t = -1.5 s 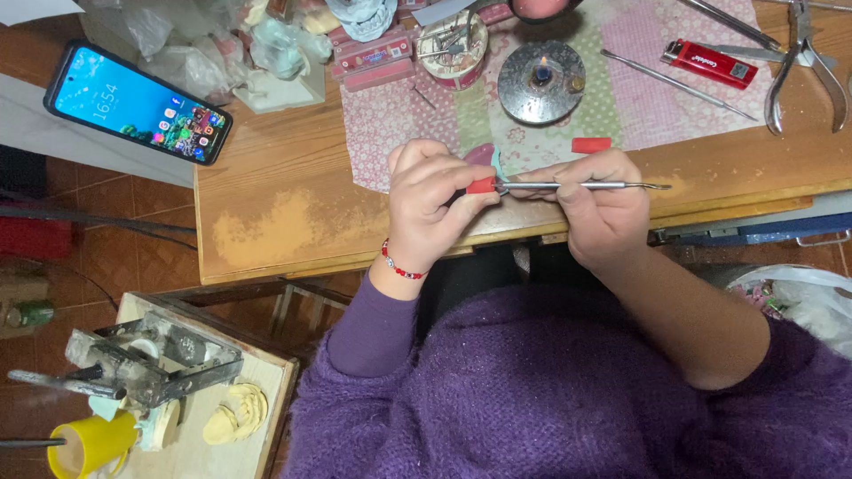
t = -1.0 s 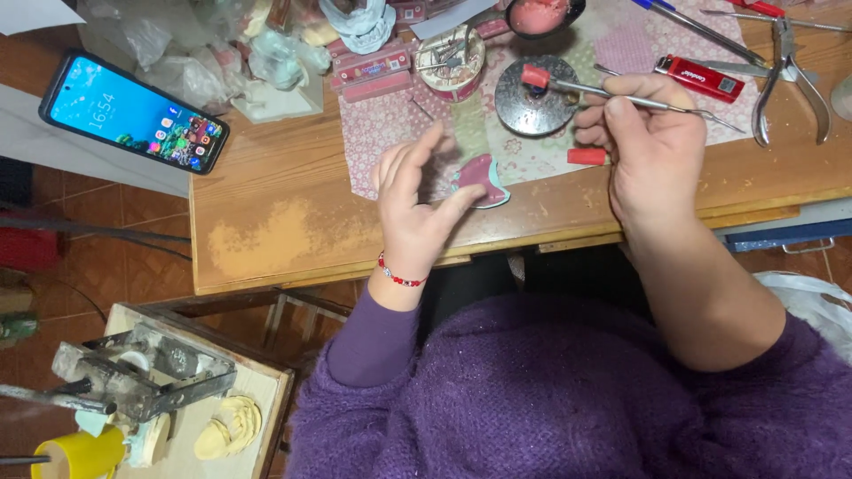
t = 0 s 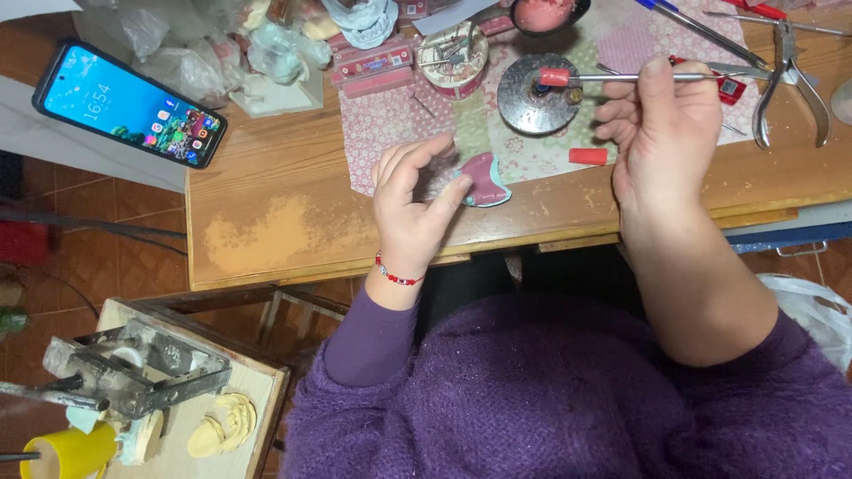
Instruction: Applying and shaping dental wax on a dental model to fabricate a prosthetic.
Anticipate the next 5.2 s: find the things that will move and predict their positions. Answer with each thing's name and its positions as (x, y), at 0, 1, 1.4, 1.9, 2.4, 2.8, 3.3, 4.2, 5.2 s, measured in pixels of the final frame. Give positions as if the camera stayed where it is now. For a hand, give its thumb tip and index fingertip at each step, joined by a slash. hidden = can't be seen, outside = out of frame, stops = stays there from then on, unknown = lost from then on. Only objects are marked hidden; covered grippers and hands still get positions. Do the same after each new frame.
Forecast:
metal wax knife: (639, 77) (577, 143) (564, 153) (564, 154) (615, 145) (667, 136) stops
short red wax piece: (554, 77) (492, 171) (479, 177) (477, 187) (457, 184) (464, 198) (484, 200) stops
left hand: (474, 183)/(450, 141) (485, 194)/(453, 144) (492, 194)/(473, 154) (489, 198)/(478, 168) (469, 191)/(454, 175) (475, 202)/(465, 188) (493, 208)/(487, 181) (490, 208)/(478, 196) (494, 208)/(489, 181)
right hand: (663, 62)/(660, 66) (585, 146)/(593, 130) (579, 149)/(583, 145) (575, 150)/(578, 149) (716, 89)/(746, 68) (596, 159)/(593, 164) (493, 203)/(490, 193) (489, 200)/(485, 193) (494, 200)/(492, 181)

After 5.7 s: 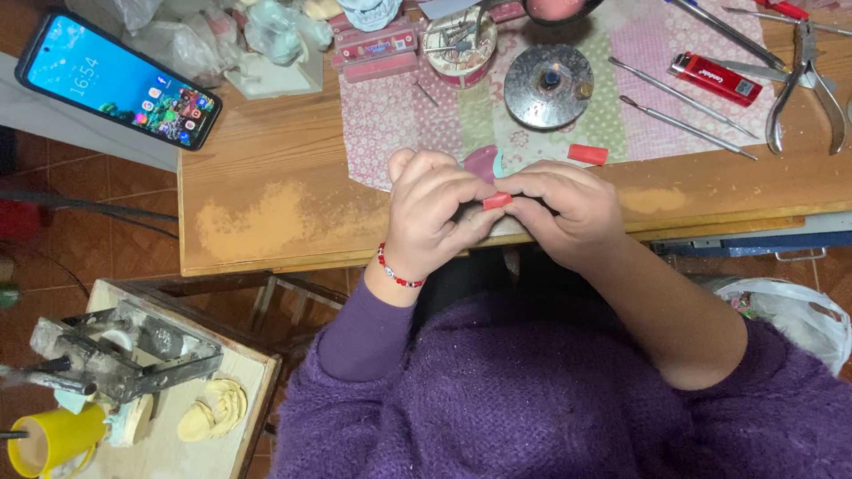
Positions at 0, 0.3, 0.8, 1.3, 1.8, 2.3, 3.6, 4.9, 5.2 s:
short red wax piece: (497, 201) (495, 201) (502, 184) (567, 69) (568, 73) (489, 194) (497, 195) (486, 197) (501, 197)
teal dental model with pink baseplate: (483, 164) (483, 164) (483, 164) (478, 181) (475, 181) (470, 177) (487, 169) (485, 175) (500, 171)
left hand: (509, 208)/(496, 190) (511, 207)/(496, 191) (509, 198)/(499, 168) (484, 209)/(486, 172) (486, 203)/(484, 181) (494, 210)/(488, 182) (507, 203)/(494, 183) (503, 187)/(494, 178) (508, 192)/(502, 174)
right hand: (503, 196)/(504, 188) (501, 196)/(504, 190) (511, 176)/(513, 165) (588, 76)/(589, 54) (586, 78)/(592, 52) (517, 194)/(510, 172) (511, 192)/(507, 177) (508, 191)/(504, 181) (509, 189)/(511, 177)

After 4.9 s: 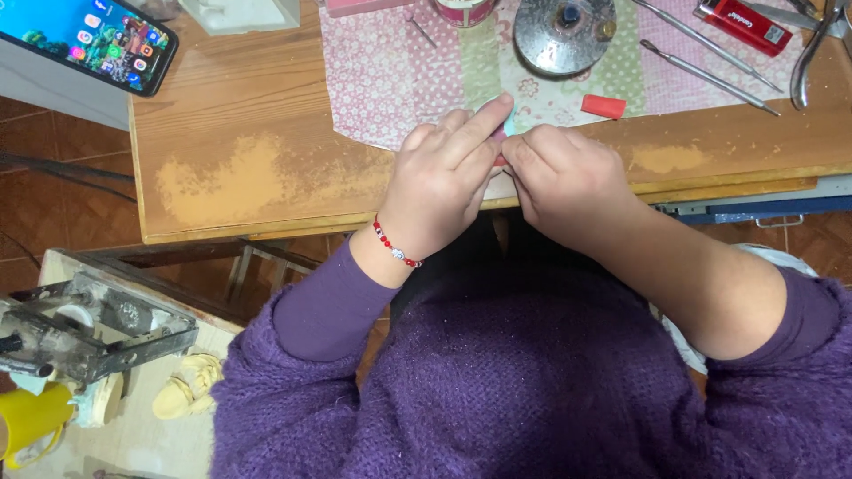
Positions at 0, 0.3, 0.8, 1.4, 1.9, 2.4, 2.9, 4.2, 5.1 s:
metal wax knife: (710, 77) (710, 77) (710, 77) (710, 77) (710, 77) (710, 77) (710, 77) (726, 102) (704, 79)
short red wax piece: (501, 160) (511, 156) (519, 154) (512, 159) (514, 154) (508, 147) stops
longer red wax piece: (603, 106) (603, 106) (603, 106) (603, 106) (603, 106) (612, 102) (565, 106) (559, 62) (554, 64)
teal dental model with pink baseplate: (503, 133) (513, 124) (518, 119) (514, 126) stops
left hand: (513, 150)/(501, 140) (517, 156)/(511, 135) (525, 159)/(516, 142) (530, 158)/(509, 155) (515, 163)/(500, 94) (492, 189)/(517, 72) (565, 129)/(564, 100) (562, 78)/(575, 47) (567, 82)/(574, 47)
right hand: (516, 155)/(510, 144) (516, 153)/(519, 139) (526, 155)/(524, 141) (515, 154)/(515, 150) (624, 121)/(644, 81) (609, 109)/(622, 95) (583, 112)/(578, 108) (635, 91)/(692, 77) (619, 94)/(645, 79)

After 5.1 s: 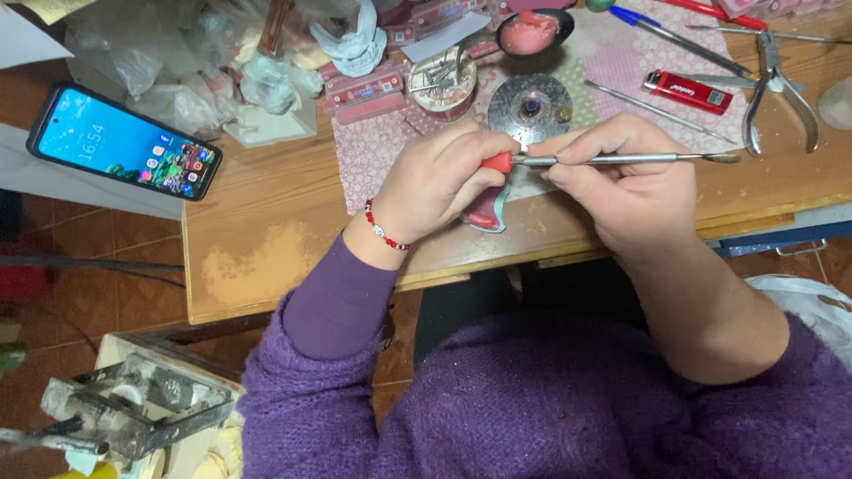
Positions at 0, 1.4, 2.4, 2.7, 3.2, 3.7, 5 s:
metal wax knife: (623, 158) (621, 92) (616, 92) (640, 93) (645, 89) (638, 100) (631, 93)
longer red wax piece: (497, 162) (520, 84) (517, 89) (550, 86) (556, 82) (550, 85) (538, 78)
left hand: (510, 173)/(512, 149) (455, 112)/(438, 120) (453, 113)/(441, 111) (451, 115)/(439, 113) (448, 113)/(436, 111) (443, 114)/(430, 112) (443, 107)/(431, 110)
right hand: (557, 175)/(572, 165) (606, 89)/(619, 79) (634, 72)/(613, 75) (676, 70)/(645, 76) (687, 66)/(649, 75) (657, 99)/(647, 84) (653, 86)/(636, 76)

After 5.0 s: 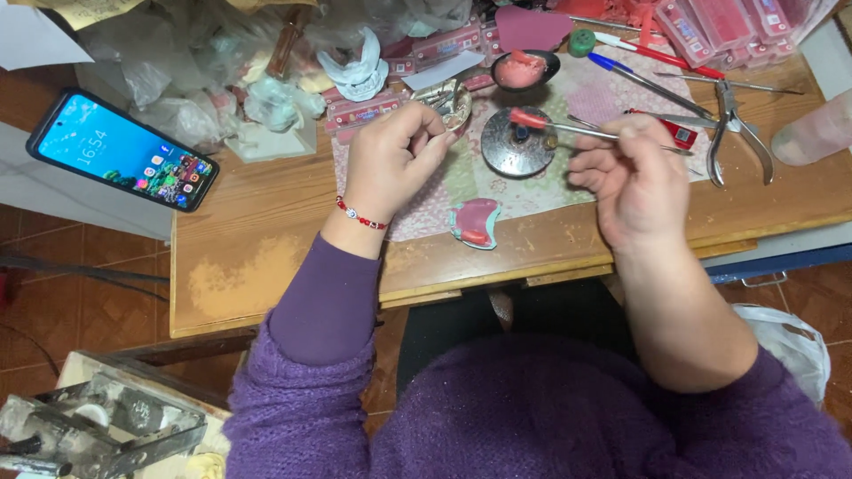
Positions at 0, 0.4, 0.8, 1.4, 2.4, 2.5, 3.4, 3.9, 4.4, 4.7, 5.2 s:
metal wax knife: (610, 136) (627, 140) (609, 138) (624, 146) (607, 128) (628, 126) (568, 147) (582, 140) (600, 159) (582, 169) (576, 172)
longer red wax piece: (530, 118) (547, 123) (526, 123) (538, 124) (520, 123) (543, 119) (482, 151) (499, 140) (505, 157) (487, 172) (482, 170)
left hand: (445, 138)/(435, 140) (445, 140)/(435, 141) (448, 140)/(436, 140) (446, 139)/(436, 139) (445, 139)/(435, 142) (447, 140)/(435, 140) (442, 143)/(432, 143) (445, 143)/(434, 141) (474, 179)/(471, 125) (490, 195)/(493, 151) (490, 190)/(493, 159)
right hand: (628, 132)/(613, 123) (645, 144)/(632, 129) (617, 143)/(614, 129) (625, 148)/(625, 141) (625, 114)/(604, 116) (650, 112)/(623, 116) (571, 144)/(572, 135) (587, 138)/(590, 126) (605, 168)/(625, 152) (585, 177)/(605, 165) (578, 183)/(600, 170)

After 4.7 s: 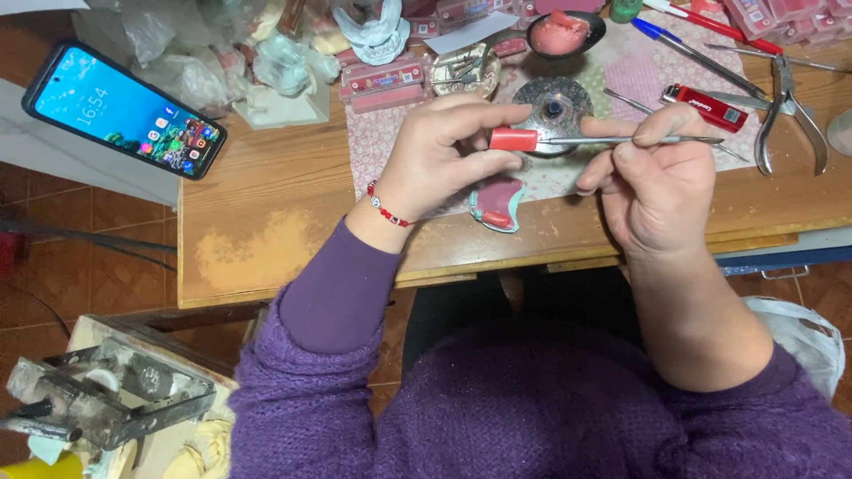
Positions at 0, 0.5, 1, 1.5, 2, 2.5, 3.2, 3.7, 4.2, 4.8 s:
metal wax knife: (619, 140) (612, 143) (651, 142) (694, 142) stops
longer red wax piece: (514, 140) (509, 138) (455, 88) (508, 146) (506, 169) (513, 182) (511, 179) (537, 178) (532, 188) (529, 189)
left hand: (515, 166)/(524, 116) (517, 160)/(522, 125) (474, 106)/(464, 66) (522, 158)/(523, 136) (524, 179)/(526, 156) (529, 183)/(529, 166) (528, 177)/(526, 159) (533, 186)/(528, 163) (531, 190)/(522, 178) (524, 194)/(523, 181)
right hand: (624, 149)/(649, 136) (615, 155)/(642, 142) (794, 106)/(789, 63) (588, 171)/(574, 155) (530, 167)/(520, 187) (529, 168)/(509, 196) (531, 170)/(507, 185) (530, 195)/(530, 160) (530, 190)/(530, 174) (527, 186)/(524, 171)

